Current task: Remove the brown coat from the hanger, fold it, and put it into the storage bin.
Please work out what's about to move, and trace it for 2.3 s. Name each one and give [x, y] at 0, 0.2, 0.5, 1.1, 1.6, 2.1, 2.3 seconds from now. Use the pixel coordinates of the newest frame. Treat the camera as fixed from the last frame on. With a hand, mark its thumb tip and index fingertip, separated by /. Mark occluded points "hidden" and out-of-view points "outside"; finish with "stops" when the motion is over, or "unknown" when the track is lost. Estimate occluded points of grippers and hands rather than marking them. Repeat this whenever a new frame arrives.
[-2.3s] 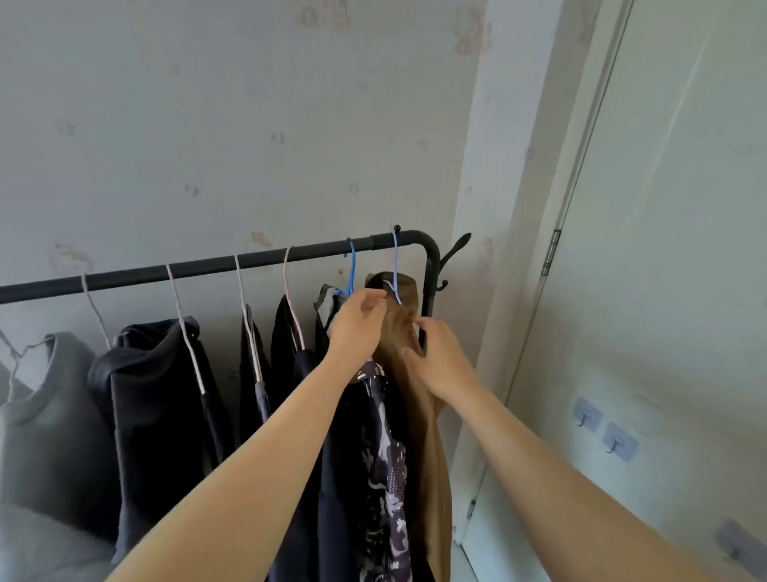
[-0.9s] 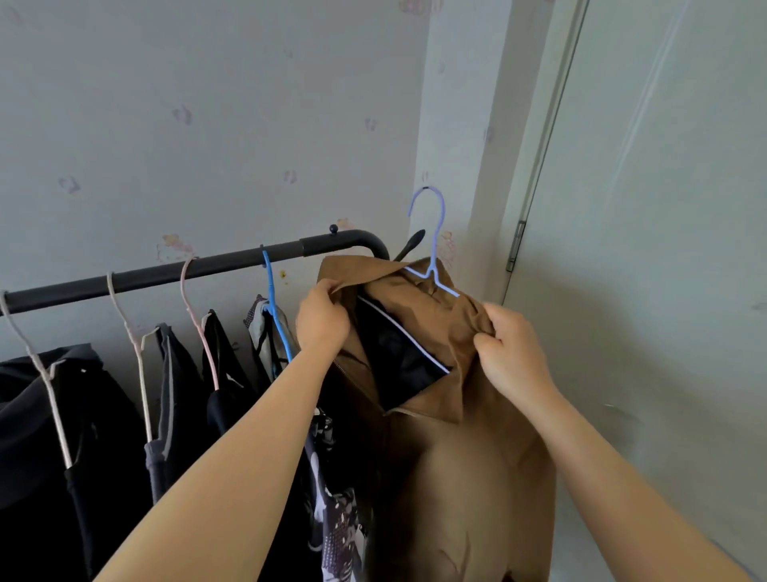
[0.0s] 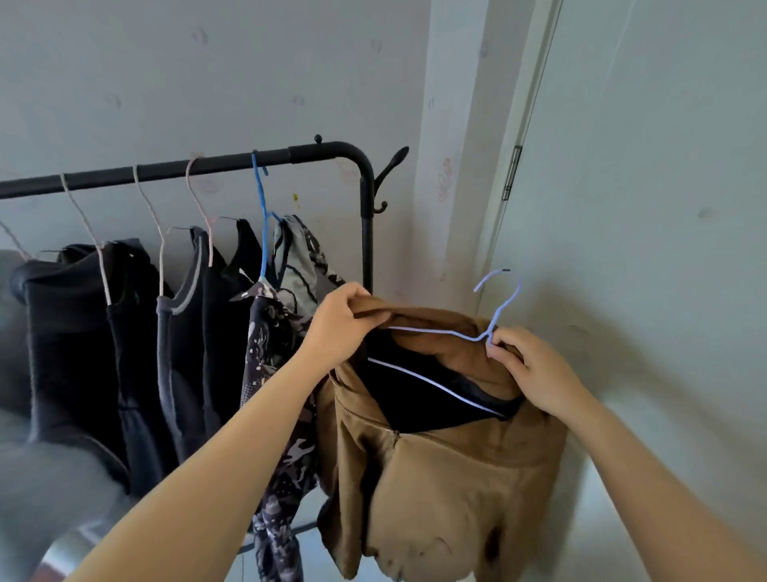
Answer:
brown zip-up coat: [437, 456] [414, 457] [388, 458] [357, 411] [308, 393] [302, 370] [302, 359]
lavender wire hanger: [467, 366] [462, 374] [449, 367] [421, 308] [375, 230] [336, 225] [328, 224]
left hand: [388, 312]/[375, 311] [362, 312]/[349, 309] [322, 295]/[310, 293] [286, 272]/[278, 282] [276, 267]/[279, 276] [272, 270]/[273, 277] [271, 271]/[268, 280]
right hand: [488, 348]/[494, 361] [491, 361]/[496, 372] [480, 357]/[483, 371] [455, 309]/[449, 323] [413, 201]/[397, 210] [354, 206]/[340, 208] [339, 208]/[331, 208]

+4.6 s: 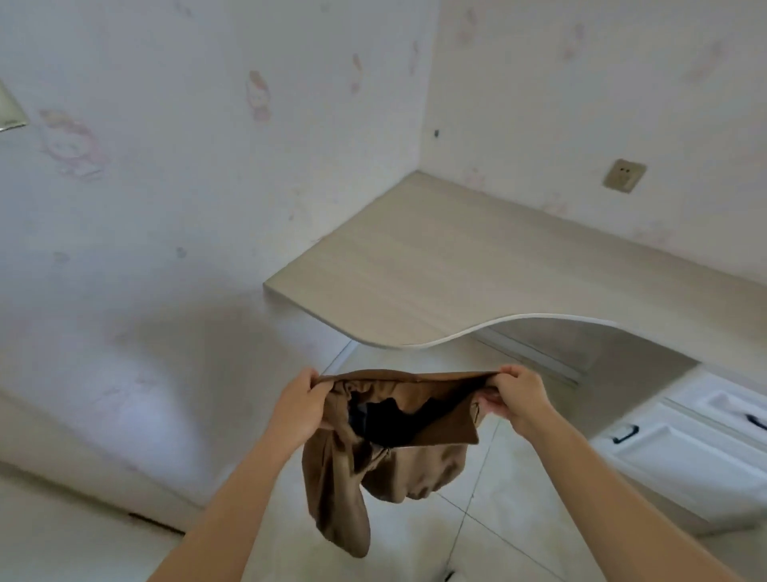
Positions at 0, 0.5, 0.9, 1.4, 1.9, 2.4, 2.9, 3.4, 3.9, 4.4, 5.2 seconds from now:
brown zip-up coat: [383, 450] [551, 326] [570, 207] [513, 137] [475, 217] [481, 242] [482, 253] [474, 246] [478, 249] [480, 252] [477, 244]
left hand: [326, 381]/[327, 393] [478, 216]/[484, 219] [535, 44]/[539, 43] [479, 8]/[480, 11] [461, 201]/[455, 194] [509, 285]/[495, 268] [489, 327]/[483, 289] [452, 303]/[446, 288] [429, 323]/[435, 297] [448, 329]/[440, 312] [368, 317]/[360, 354]
right hand: [492, 385]/[490, 378] [623, 235]/[622, 225] [654, 69]/[664, 56] [563, 28]/[566, 18] [479, 186]/[475, 190] [514, 276]/[504, 264] [527, 310]/[511, 281] [545, 311]/[526, 282] [574, 307]/[564, 280] [557, 296]/[545, 292] [430, 274]/[411, 274]

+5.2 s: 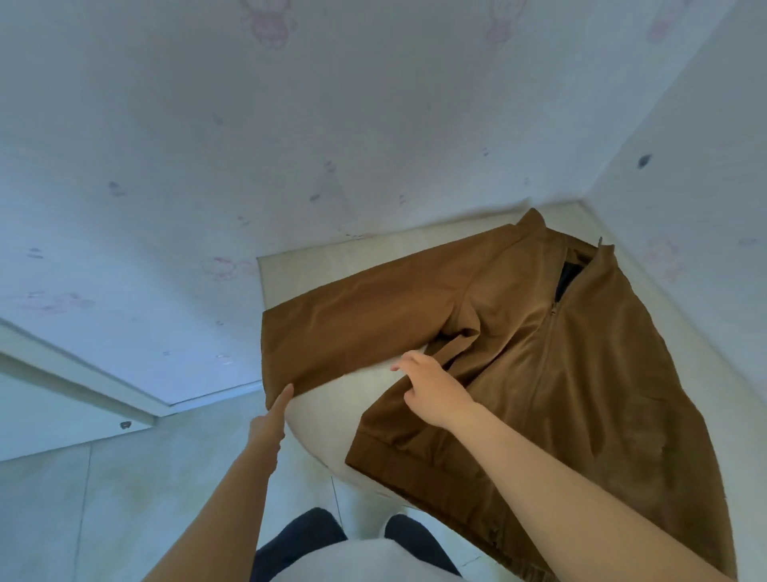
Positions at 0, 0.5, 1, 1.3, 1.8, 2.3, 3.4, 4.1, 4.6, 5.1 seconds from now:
brown zip-up coat: [539, 378] [496, 330] [475, 303] [524, 329] [544, 354] [545, 338] [557, 308] [590, 315] [573, 314] [563, 336]
left hand: [292, 385]/[269, 416] [242, 277]/[224, 265] [343, 175]/[350, 161] [457, 213]/[475, 184] [477, 298]/[486, 292] [475, 231]/[464, 221] [479, 214]/[491, 213] [527, 237]/[516, 234] [552, 281]/[557, 272] [526, 289]/[515, 272]
right hand: [411, 386]/[390, 364] [315, 309]/[313, 266] [417, 194]/[403, 183] [639, 226]/[638, 210] [582, 352]/[591, 383] [569, 292]/[568, 291] [558, 265]/[554, 279] [651, 261]/[645, 271] [582, 299]/[583, 282] [700, 392]/outside

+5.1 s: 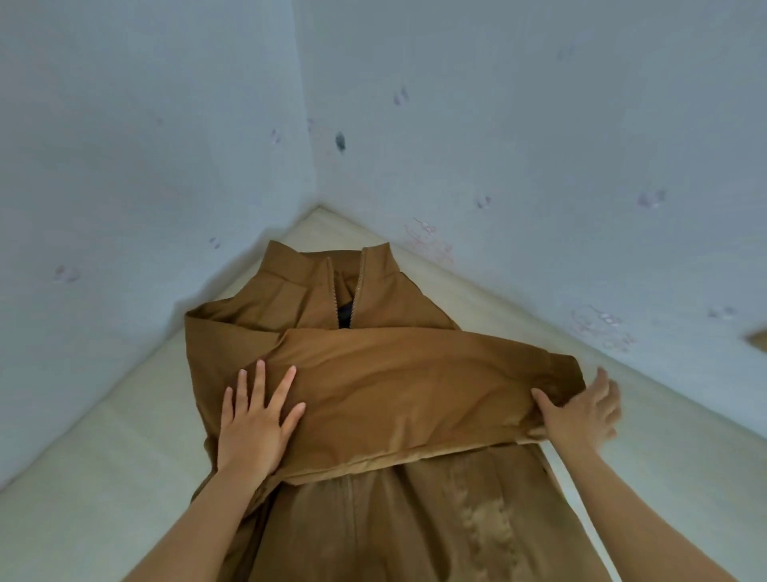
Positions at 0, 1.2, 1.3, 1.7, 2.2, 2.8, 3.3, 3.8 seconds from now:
brown zip-up coat: [378, 432] [361, 453] [360, 454] [378, 480] [372, 569] outside outside outside
left hand: [300, 401]/[283, 371] [294, 403]/[270, 395] [283, 414]/[271, 402] [243, 553]/[198, 525] outside outside outside outside/[286, 571]
right hand: [537, 394]/[603, 375] [380, 436]/[361, 395] [388, 438]/[373, 395] [316, 549]/[295, 497] outside outside [388, 480]/[415, 470] [416, 398]/[426, 385]

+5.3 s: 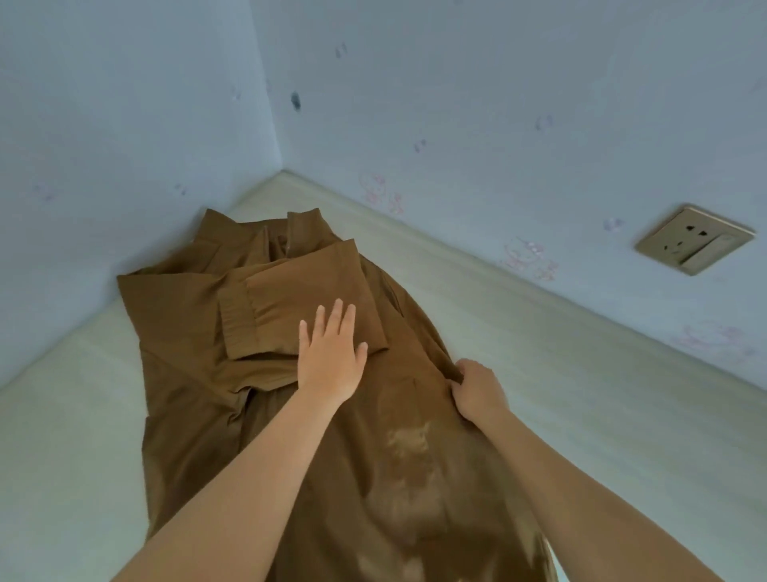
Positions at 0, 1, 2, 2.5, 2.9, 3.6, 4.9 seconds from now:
brown zip-up coat: [330, 414] [336, 401] [331, 365] [337, 354] [338, 343] [370, 358] [352, 374]
left hand: [366, 336]/[350, 297] [360, 353]/[341, 325] [387, 298]/[379, 281] [376, 301]/[334, 265] [443, 303]/[422, 270] [470, 367]/[456, 323] [249, 247]/[253, 237]
right hand: [449, 377]/[450, 382] [482, 359]/[468, 362] [452, 277]/[449, 279] [479, 261]/[477, 266] [494, 288]/[500, 268] [735, 385]/[716, 358] [443, 354]/[442, 303]

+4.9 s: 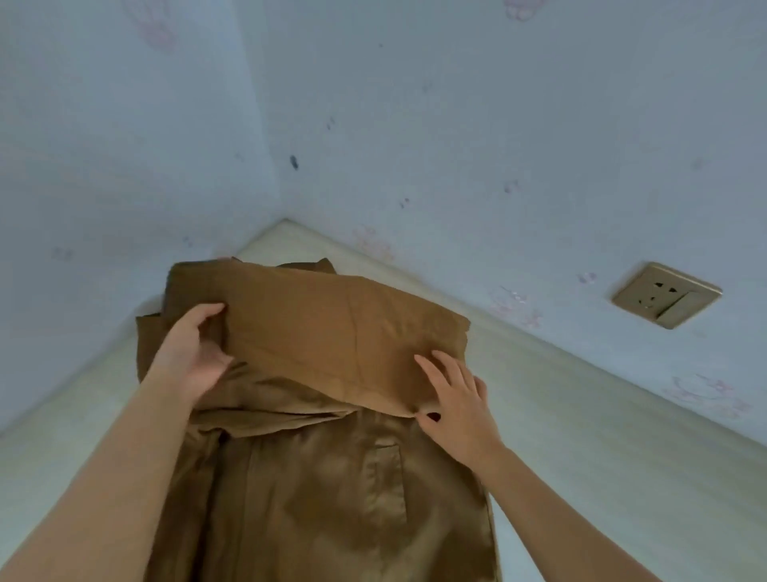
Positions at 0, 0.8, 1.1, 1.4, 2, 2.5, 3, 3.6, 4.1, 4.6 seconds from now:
brown zip-up coat: [324, 426] [258, 417] [274, 415] [274, 411] [262, 415] [244, 429] [219, 447] [263, 441] [262, 464] [277, 505]
left hand: [229, 305]/[236, 294] [129, 382]/[120, 353] [279, 332]/[276, 312] [251, 325]/[241, 334] [244, 393]/[243, 364] [63, 490]/[4, 522] outside [226, 416]/[229, 390] [243, 440]/[245, 412] outside/[376, 548]
right hand: [417, 405]/[417, 354] [369, 324]/[352, 302] [378, 315]/[366, 315] [354, 302]/[366, 305] [296, 385]/[296, 353] [282, 402]/[276, 364] [245, 443]/[230, 403] [307, 378]/[322, 376] [355, 439]/[368, 427] outside/[438, 567]

